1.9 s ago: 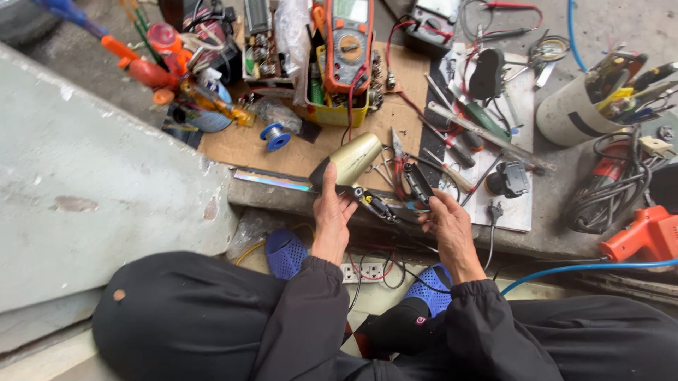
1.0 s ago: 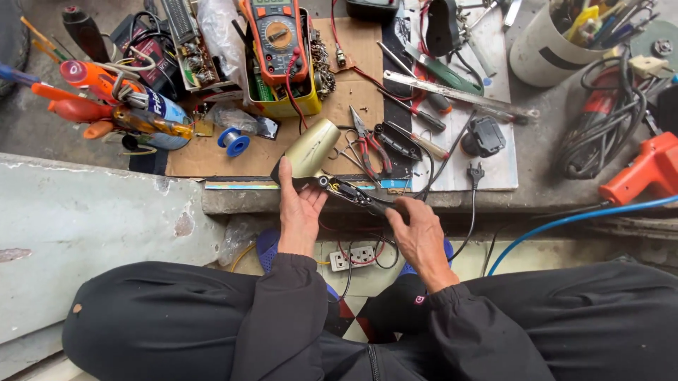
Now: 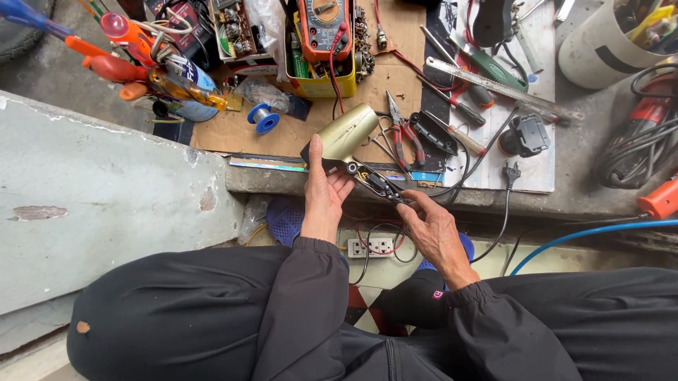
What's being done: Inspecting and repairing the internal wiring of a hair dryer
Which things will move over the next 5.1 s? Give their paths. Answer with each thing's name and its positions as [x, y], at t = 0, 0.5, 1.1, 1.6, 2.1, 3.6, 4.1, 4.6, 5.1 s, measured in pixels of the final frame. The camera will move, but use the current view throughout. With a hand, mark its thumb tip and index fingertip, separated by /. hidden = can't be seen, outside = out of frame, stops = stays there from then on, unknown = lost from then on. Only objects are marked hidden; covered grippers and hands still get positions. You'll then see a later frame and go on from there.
left hand: [314, 132]/[333, 155] [311, 137]/[334, 158] [309, 138]/[335, 159] [311, 138]/[334, 159] [312, 137]/[334, 160] [312, 139]/[335, 160] [309, 141]/[335, 162] [299, 143]/[330, 161] [288, 151]/[325, 161]
right hand: [401, 208]/[400, 195] [394, 200]/[392, 196] [383, 199]/[387, 202] [386, 199]/[388, 202] [385, 199]/[388, 203] [386, 203]/[386, 204] [377, 211]/[385, 199] [376, 213]/[385, 198] [372, 214]/[382, 198]

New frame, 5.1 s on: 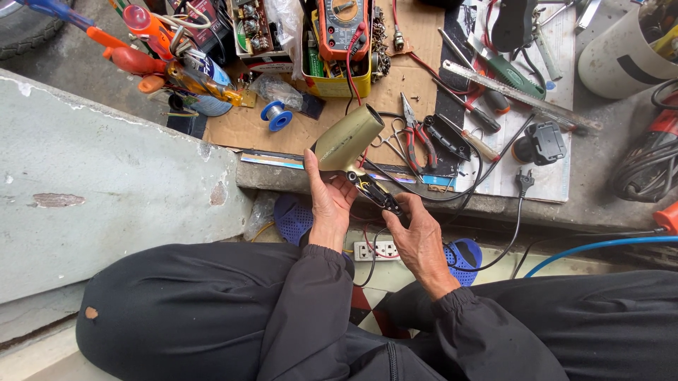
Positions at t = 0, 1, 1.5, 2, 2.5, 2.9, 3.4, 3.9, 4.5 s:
left hand: [302, 149]/[337, 161] [326, 138]/[349, 160] [333, 142]/[347, 157] [372, 197]/[360, 187] [371, 194]/[358, 182] [369, 200]/[362, 182] [376, 192]/[368, 188] [380, 194]/[375, 193] [401, 211]/[384, 193]

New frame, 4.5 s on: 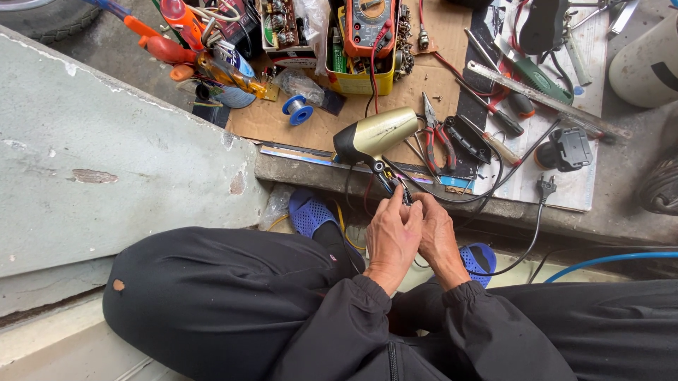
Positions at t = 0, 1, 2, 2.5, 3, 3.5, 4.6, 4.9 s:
left hand: [419, 206]/[401, 188] [387, 193]/[386, 193] [387, 187]/[383, 186] [383, 184]/[381, 185] [383, 182]/[381, 185] [387, 172]/[389, 177] [393, 171]/[392, 178] [392, 171]/[392, 177]
right hand: [406, 209]/[409, 196] [400, 211]/[407, 198] [402, 212]/[408, 199] [402, 212]/[409, 199] [399, 209]/[411, 198] [403, 197]/[412, 187] [400, 186]/[406, 175] [401, 187]/[406, 175]

